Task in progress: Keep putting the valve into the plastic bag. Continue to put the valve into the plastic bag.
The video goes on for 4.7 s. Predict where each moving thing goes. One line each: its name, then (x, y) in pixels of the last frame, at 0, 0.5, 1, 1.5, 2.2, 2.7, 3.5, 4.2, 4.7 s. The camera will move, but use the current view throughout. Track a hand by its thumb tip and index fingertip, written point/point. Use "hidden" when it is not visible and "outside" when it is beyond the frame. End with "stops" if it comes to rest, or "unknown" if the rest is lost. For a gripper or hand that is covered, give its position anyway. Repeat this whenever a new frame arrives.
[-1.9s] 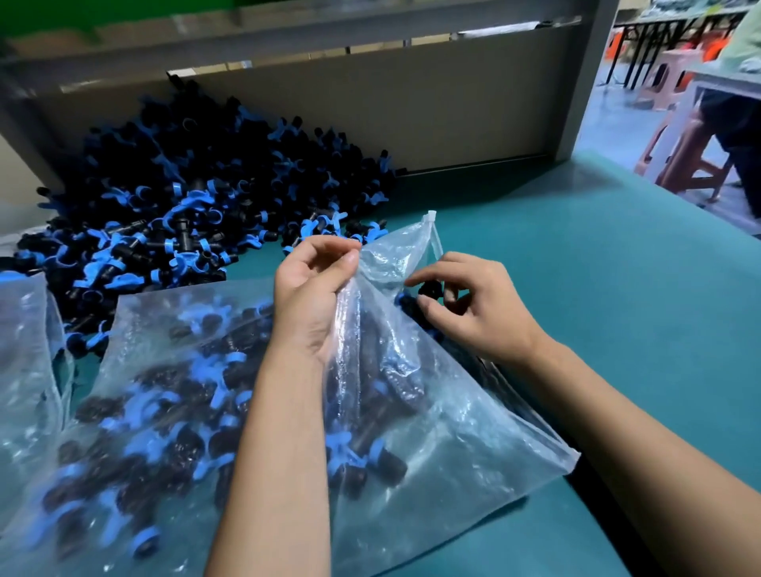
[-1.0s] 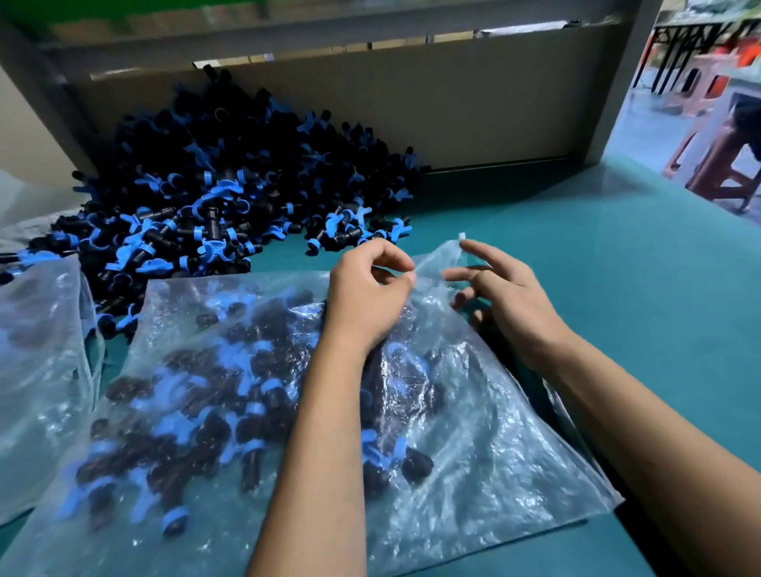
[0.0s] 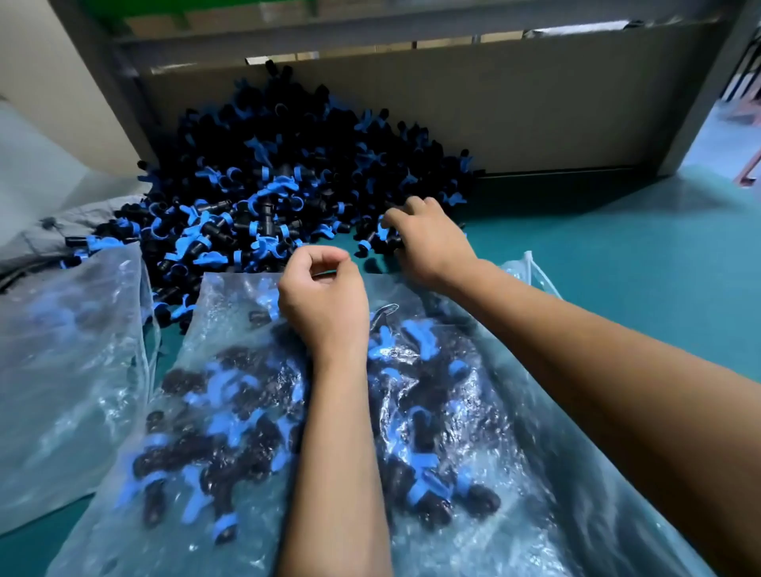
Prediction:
clear plastic zip bag: (375, 428) (375, 428) (375, 428) (375, 428) (375, 428) (375, 428) (378, 432) (406, 430) (386, 432)
black and blue valve: (390, 238) (384, 246) (534, 300) (530, 286) (530, 279) (534, 282) (583, 258) (518, 319) hidden
left hand: (343, 271)/(348, 259) (348, 270)/(355, 258) (522, 290)/(517, 270) (503, 292)/(508, 278) (500, 290)/(492, 278) (508, 290)/(501, 284) (500, 356)/(571, 354) (520, 282)/(551, 274) (521, 293)/(535, 283)
right hand: (409, 251)/(391, 225) (391, 243)/(382, 233) (532, 257)/(530, 269) (562, 287)/(553, 277) (569, 284)/(567, 271) (567, 281)/(572, 272) (605, 271)/(592, 277) (503, 325)/(508, 309) (495, 326)/(520, 348)

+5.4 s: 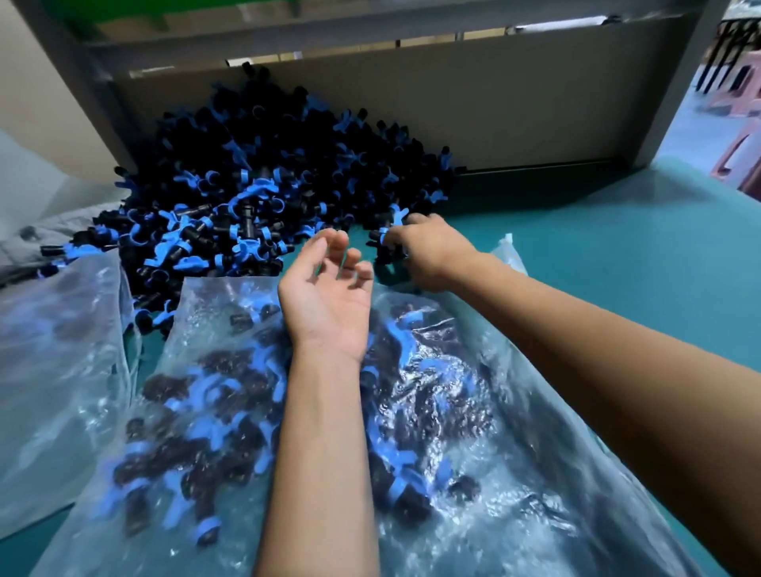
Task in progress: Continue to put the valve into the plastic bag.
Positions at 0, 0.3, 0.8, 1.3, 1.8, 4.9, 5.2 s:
black and blue valve: (388, 244) (386, 252) (467, 236) (491, 290) (495, 283) hidden hidden
left hand: (334, 243)/(340, 235) (335, 247)/(342, 236) (448, 267)/(440, 257) (477, 298)/(473, 275) (466, 290)/(459, 279) (532, 265)/(534, 260) (483, 276)/(484, 277)
right hand: (409, 261)/(383, 241) (392, 265)/(380, 265) (473, 254)/(500, 262) (509, 288)/(508, 287) (530, 282)/(527, 276) unknown

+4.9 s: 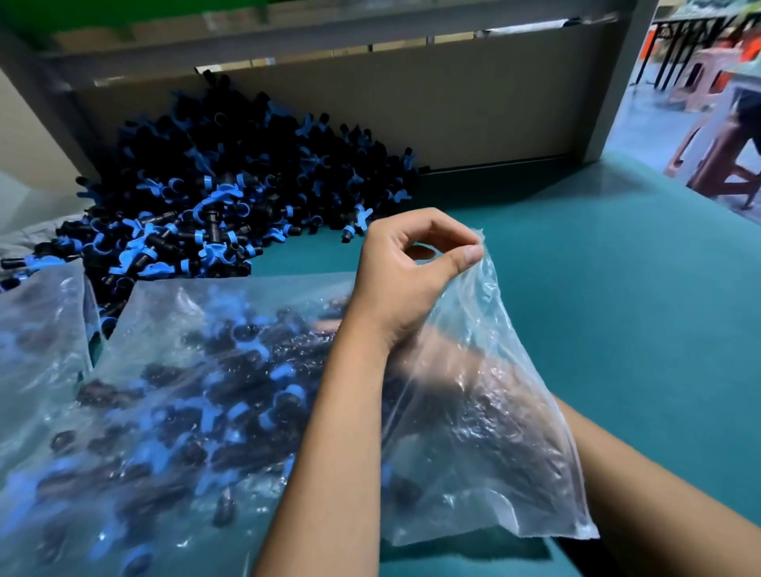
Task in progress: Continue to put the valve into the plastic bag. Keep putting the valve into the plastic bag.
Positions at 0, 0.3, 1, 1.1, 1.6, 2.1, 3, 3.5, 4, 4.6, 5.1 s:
clear plastic zip bag: (309, 416) (310, 424) (314, 429) (314, 429) (314, 429) (314, 429) (314, 429) (314, 429) (314, 429) (321, 429) (318, 421)
black and blue valve: (395, 227) (395, 227) (395, 227) (389, 225) (443, 230) (439, 269) (442, 278) (449, 258) (481, 244) (489, 276) (390, 430)
left hand: (471, 254)/(470, 249) (432, 268)/(433, 268) (371, 250)/(376, 248) (379, 258)/(385, 254) (392, 247)/(397, 257) (420, 266)/(417, 262) (427, 291)/(424, 273) (430, 264)/(416, 268) (481, 324)/(455, 306) (430, 282)/(432, 264) (430, 245)/(426, 226)

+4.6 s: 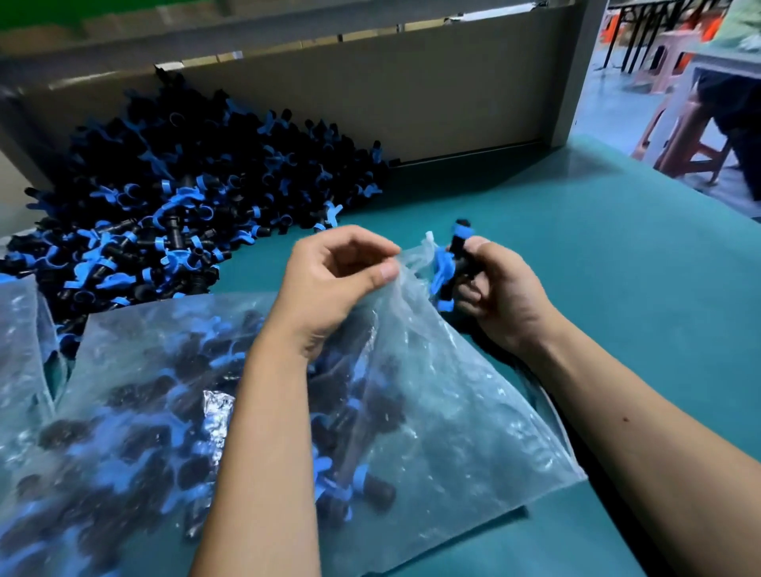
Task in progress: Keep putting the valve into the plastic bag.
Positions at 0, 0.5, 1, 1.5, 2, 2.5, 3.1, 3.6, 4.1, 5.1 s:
black and blue valve: (452, 267) (358, 430) hidden hidden hidden hidden hidden hidden hidden hidden
black and blue valve: (329, 218) (329, 218) (329, 218) (329, 218) (333, 222) (383, 227) (410, 270) (403, 272) (402, 276) (447, 234)
left hand: (394, 276)/(394, 258) (390, 239)/(382, 219) (386, 256)/(379, 240) (329, 236)/(338, 242) (312, 254)/(324, 255) (321, 235)/(334, 255) (385, 269)/(383, 269) (394, 280)/(385, 269) (397, 283)/(386, 271) (435, 326)/(415, 289)

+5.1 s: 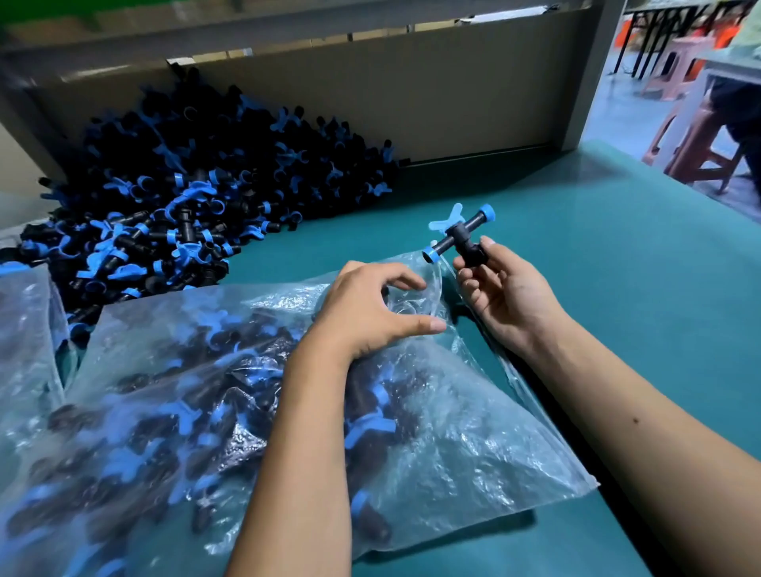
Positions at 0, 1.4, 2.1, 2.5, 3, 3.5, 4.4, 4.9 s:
black and blue valve: hidden hidden hidden (298, 229) (365, 228) (422, 271) (415, 272) (415, 263)
left hand: (445, 325)/(425, 288) (402, 255)/(404, 255) (255, 228)/(261, 213) (235, 248)/(237, 237) (298, 236)/(302, 227) (410, 281)/(401, 246) (404, 280)/(400, 267) (406, 247)/(388, 263)
right hand: (480, 241)/(465, 252) (423, 279)/(416, 297) (330, 242)/(333, 217) (304, 242)/(295, 232) (388, 219)/(374, 215) (439, 257)/(439, 261) (427, 274)/(427, 264) (410, 282)/(433, 261)

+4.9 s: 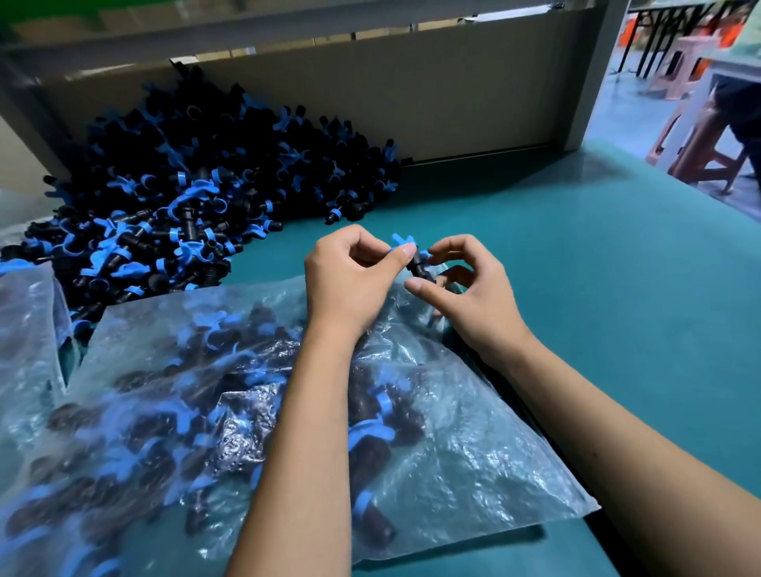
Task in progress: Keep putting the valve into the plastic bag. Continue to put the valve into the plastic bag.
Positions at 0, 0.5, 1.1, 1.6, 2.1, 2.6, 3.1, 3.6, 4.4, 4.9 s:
clear plastic zip bag: (291, 428) (293, 426) (290, 413) (307, 401) (319, 398) (316, 390) stops
black and blue valve: (416, 262) (476, 232) (430, 305) hidden hidden hidden hidden hidden hidden hidden
black and blue valve: (345, 211) (345, 211) (345, 211) (345, 211) (345, 211) (345, 211) (345, 211) (346, 211) (440, 255) (465, 242)
left hand: (408, 246)/(389, 262) (457, 336)/(414, 316) (384, 212)/(384, 232) (464, 201)/(465, 217) (425, 192)/(430, 212) (391, 211)/(402, 230) (342, 237)/(343, 254) (350, 239)/(356, 248) (440, 273)/(431, 251) (449, 265)/(438, 250)
right hand: (411, 281)/(434, 260) (488, 241)/(473, 248) (414, 279)/(431, 286) unknown

